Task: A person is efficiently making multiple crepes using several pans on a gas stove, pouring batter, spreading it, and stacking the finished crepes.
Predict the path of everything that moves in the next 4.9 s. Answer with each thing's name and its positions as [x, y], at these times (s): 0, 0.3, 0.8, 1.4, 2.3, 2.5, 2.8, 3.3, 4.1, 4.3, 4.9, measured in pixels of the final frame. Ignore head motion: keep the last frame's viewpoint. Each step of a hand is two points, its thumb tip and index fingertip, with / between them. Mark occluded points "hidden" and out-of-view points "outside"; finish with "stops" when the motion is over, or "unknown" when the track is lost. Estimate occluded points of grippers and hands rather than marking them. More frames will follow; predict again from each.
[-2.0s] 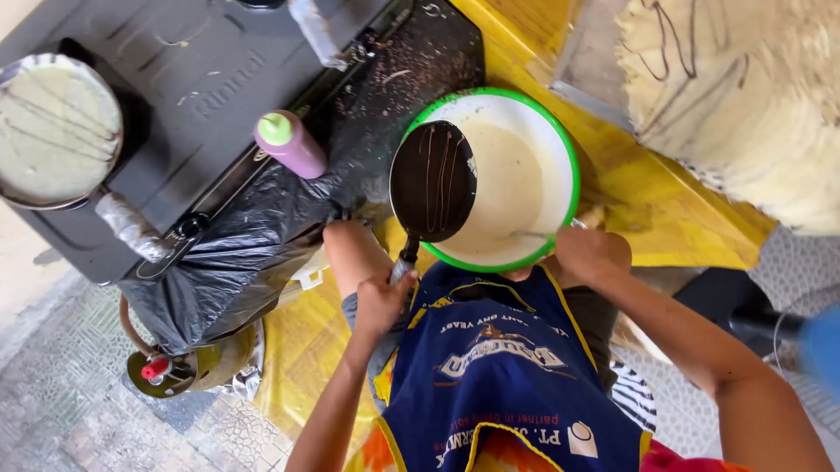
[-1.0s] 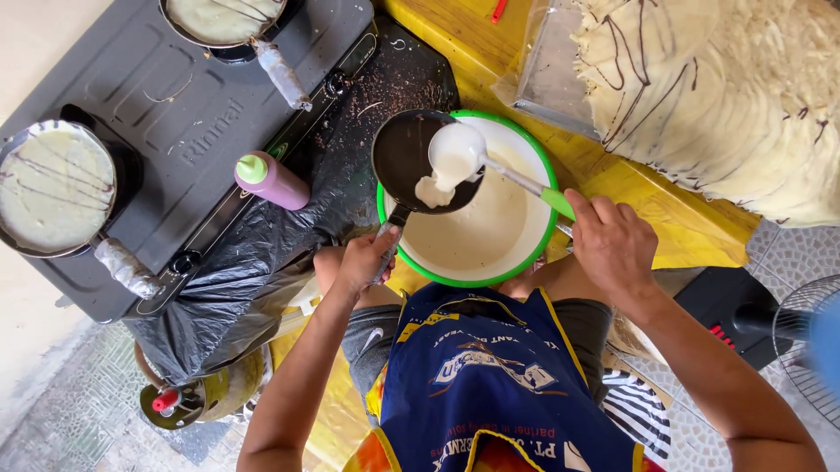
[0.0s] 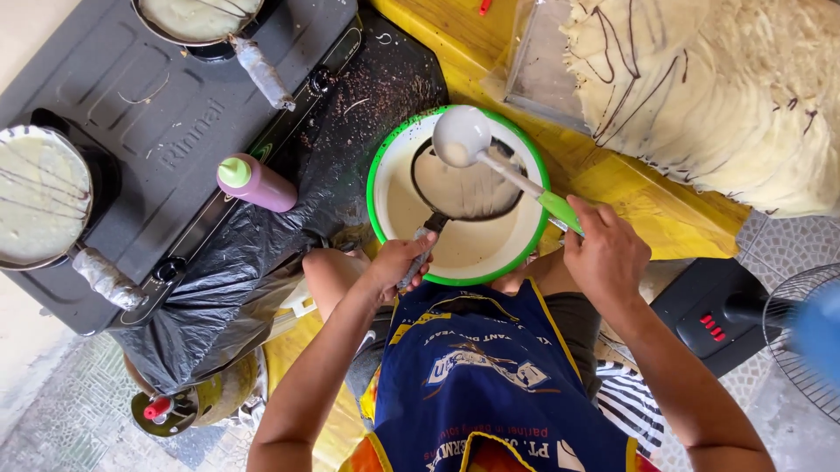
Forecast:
small black frying pan with wrapped handle: [466, 178] [487, 181] [443, 172] [447, 198] [419, 192] [414, 197] [330, 61] outside [215, 74] stops
small black frying pan with wrapped handle: [199, 14] [199, 14] [199, 14] [199, 14] [199, 14] [199, 14] outside [512, 30] [642, 23] outside [157, 282]
ladle with green handle: [512, 174] [526, 167] [555, 190] [518, 249] [526, 262] stops
left hand: [433, 232]/[428, 259] [436, 258]/[430, 270] [397, 249]/[374, 257] [379, 258]/[375, 268] [406, 267]/[388, 272] [421, 276]/[413, 296] [352, 181]/[357, 199] [247, 66]/[270, 78] [400, 249]/[418, 269] [448, 249]/[448, 246] [298, 354]/[296, 355]
right hand: [576, 228]/[571, 200] [577, 224]/[578, 195] [602, 238]/[606, 216] [543, 259]/[539, 257] [428, 162]/[421, 136] [291, 65]/[306, 83] [242, 6]/[236, 27] [583, 137]/[551, 131] [724, 119]/[718, 74] [636, 127]/[667, 83] [300, 221]/[313, 173]

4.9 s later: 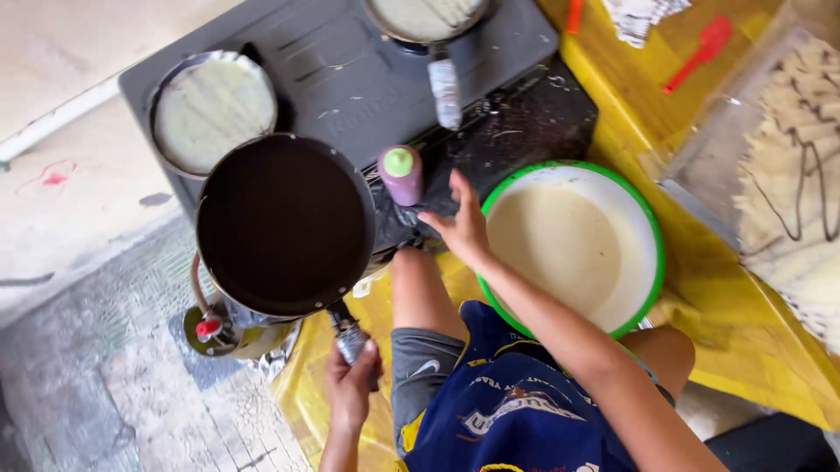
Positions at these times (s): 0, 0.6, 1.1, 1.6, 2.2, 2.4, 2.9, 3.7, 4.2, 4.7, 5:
small black frying pan with wrapped handle: [285, 224] [448, 243] [557, 262] [411, 208] [395, 219] [504, 232] [540, 226] [541, 199] [573, 175] [608, 258] [626, 251]
ladle with green handle: [611, 340] [611, 340] [611, 340] [611, 340] [597, 328] [593, 324] [657, 300] [661, 237] [673, 261] [660, 261] [699, 259]
purple squeeze bottle with green cap: [400, 174] [545, 301] [664, 304] [554, 231] [429, 189] [395, 178] stops
left hand: [378, 341]/[373, 340] [444, 340]/[434, 355] [518, 349]/[505, 357] [420, 336]/[414, 342] [417, 354]/[413, 358] [470, 338]/[445, 347] [485, 289]/[456, 291] [499, 265]/[492, 289] [533, 280]/[530, 296] [553, 294]/[530, 311] [543, 312]/[522, 324]
right hand: [423, 217]/[452, 179] [501, 326]/[506, 267] [618, 306]/[649, 270] [528, 237]/[558, 183] [490, 251]/[496, 225] [609, 341]/[618, 339] [707, 345]/[719, 344] [713, 312]/[720, 284] [741, 348]/[742, 317] [691, 332]/[707, 303] [716, 344]/[739, 316]

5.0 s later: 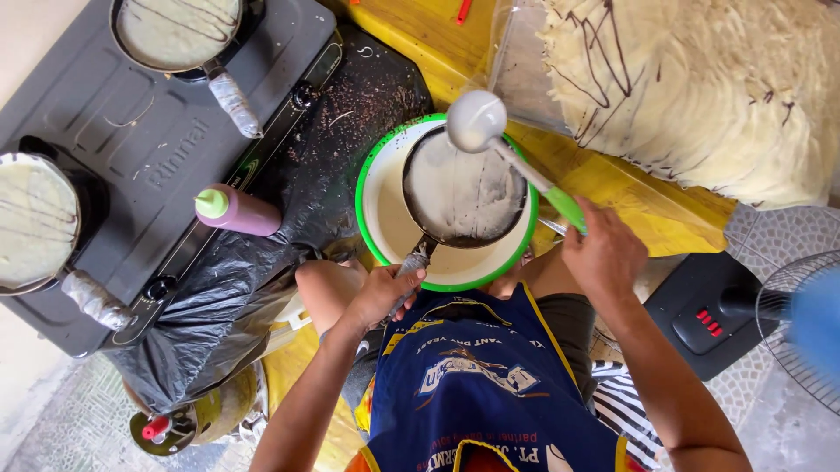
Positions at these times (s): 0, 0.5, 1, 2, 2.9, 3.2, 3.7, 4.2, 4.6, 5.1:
small black frying pan with wrapped handle: [465, 185] [469, 190] [426, 192] [436, 203] [163, 130] [11, 227] stops
small black frying pan with wrapped handle: [28, 223] [28, 223] [28, 223] [28, 223] outside [307, 81] [636, 41] [623, 35] [306, 125] [170, 328]
ladle with green handle: [522, 165] [530, 169] [517, 226] [514, 276] stops
left hand: [425, 270]/[416, 289] [425, 275]/[421, 294] [382, 277]/[357, 286] [384, 274]/[386, 279] [221, 261]/[243, 279] [96, 281]/[118, 288] [174, 349]/[242, 329] [268, 312]/[310, 315] [436, 280]/[404, 241] [284, 401]/[279, 412]
right hand: [572, 230]/[577, 199] [582, 230]/[588, 203] [557, 259]/[560, 249] [429, 285]/[425, 267] [75, 219]/[83, 247] [416, 205]/[386, 197] [624, 186]/[631, 174] [699, 139]/[704, 96] [417, 274]/[422, 239] [246, 249]/[252, 173]

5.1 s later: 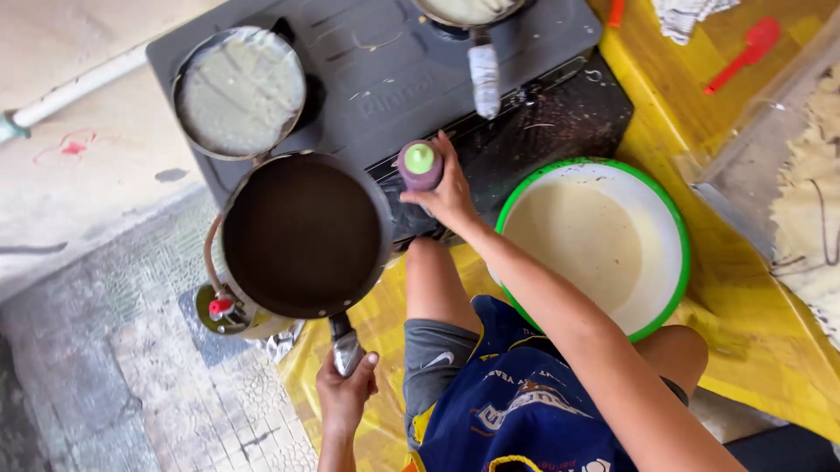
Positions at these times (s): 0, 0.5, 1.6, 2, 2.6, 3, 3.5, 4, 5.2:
small black frying pan with wrapped handle: [304, 235] [518, 242] [253, 213] [403, 207] [563, 221] [588, 226] [577, 202] [616, 188] [621, 233]
ladle with green handle: [646, 359] [646, 359] hidden hidden [663, 303] [665, 287] [683, 236] [679, 269] [710, 295]
purple squeeze bottle with green cap: [420, 165] [598, 314] [437, 163] [431, 163] [420, 162] stops
left hand: [375, 354]/[364, 361] [486, 335]/[471, 348] [367, 339]/[368, 345] [433, 342]/[427, 352] [508, 295]/[479, 303] [530, 280]/[508, 292] [520, 267]/[509, 288] [560, 279]/[556, 297] [542, 295]/[512, 299]
right hand: [401, 199]/[444, 134] [563, 336]/[569, 284] [424, 193]/[454, 143] [487, 239]/[504, 209] [717, 346]/[710, 342] [734, 358]/[731, 325] [741, 319]/[752, 288] [757, 353]/[752, 322] [736, 361]/[749, 343]

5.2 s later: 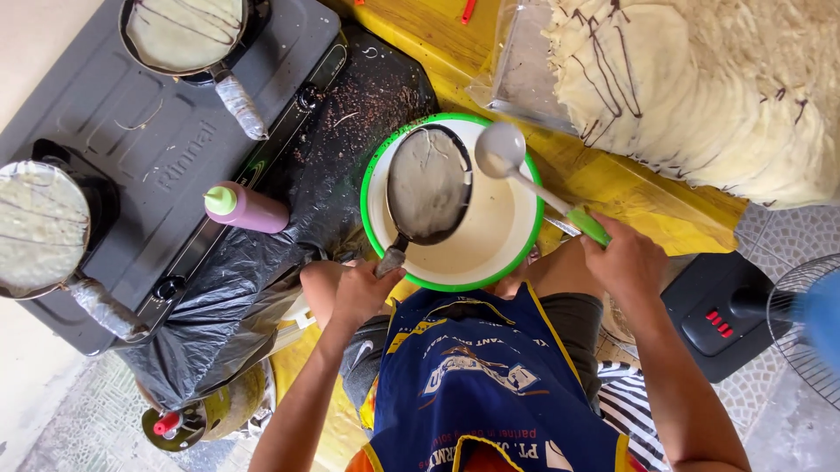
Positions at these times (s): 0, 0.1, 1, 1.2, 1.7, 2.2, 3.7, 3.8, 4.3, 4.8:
small black frying pan with wrapped handle: [185, 29] [185, 29] [185, 29] [185, 29] [161, 8] outside [624, 61] [599, 69] [496, 39] [318, 157]
small black frying pan with wrapped handle: [429, 185] [426, 182] [442, 210] [435, 204] [408, 209] [226, 11] [191, 35] stops
ladle with green handle: [543, 194] [530, 212] [509, 264] [517, 270] stops
left hand: [402, 270]/[383, 285] [391, 267]/[364, 278] [393, 281]/[374, 283] [393, 274]/[375, 281] [404, 281]/[386, 290] [281, 123]/[301, 150] [442, 241]/[442, 253] [453, 249]/[451, 261] [454, 255]/[455, 262] [439, 269]/[426, 257]
right hand: [582, 240]/[589, 218] [570, 251]/[573, 232] [510, 270]/[518, 258] [514, 235]/[526, 210] [254, 106]/[266, 117] [362, 18]/[332, 26] [710, 68]/[707, 46] [664, 48]/[685, 47] [621, 94]/[602, 50] [436, 226]/[416, 268]

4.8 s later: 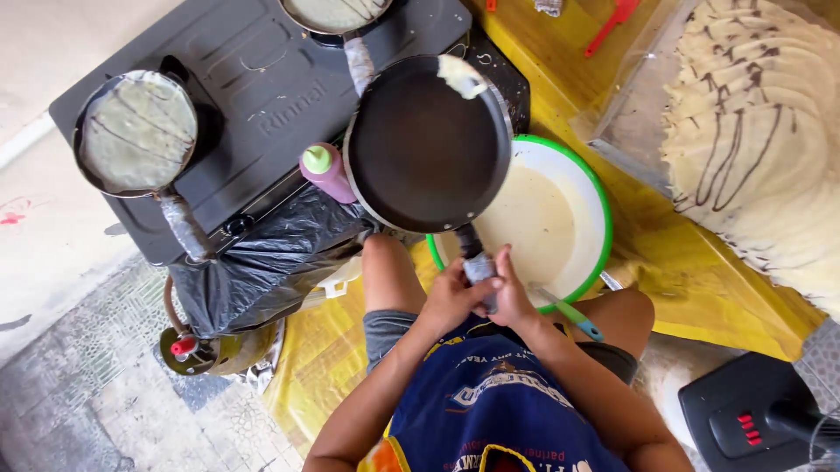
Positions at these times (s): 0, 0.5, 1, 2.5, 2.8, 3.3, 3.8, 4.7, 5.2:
small black frying pan with wrapped handle: [428, 143] [369, 145] [524, 162] [551, 200] [434, 233] [443, 230] [483, 239] [313, 175] [349, 179]
purple squeeze bottle with green cap: [327, 172] [327, 172] [327, 172] [327, 172] [327, 172] [323, 161] [553, 262] [437, 166] hidden
red spatula: [610, 25] [610, 25] [667, 104] [725, 275] [593, 68] [533, 50] stops
left hand: [499, 283]/[487, 268] [390, 283]/[387, 287] [471, 269]/[456, 277] [479, 306]/[466, 317] [421, 334]/[408, 347] [442, 323]/[431, 340] [469, 324]/[459, 334] [367, 307]/[361, 316] [381, 319]/[369, 333]
right hand: [510, 242]/[477, 276] [572, 44]/[591, 21] [621, 187]/[625, 177] [641, 306]/[662, 280] [572, 130]/[586, 103] [309, 187]/[336, 143] [527, 280]/[537, 233] [419, 188]/[443, 134] [449, 240]/[461, 212]

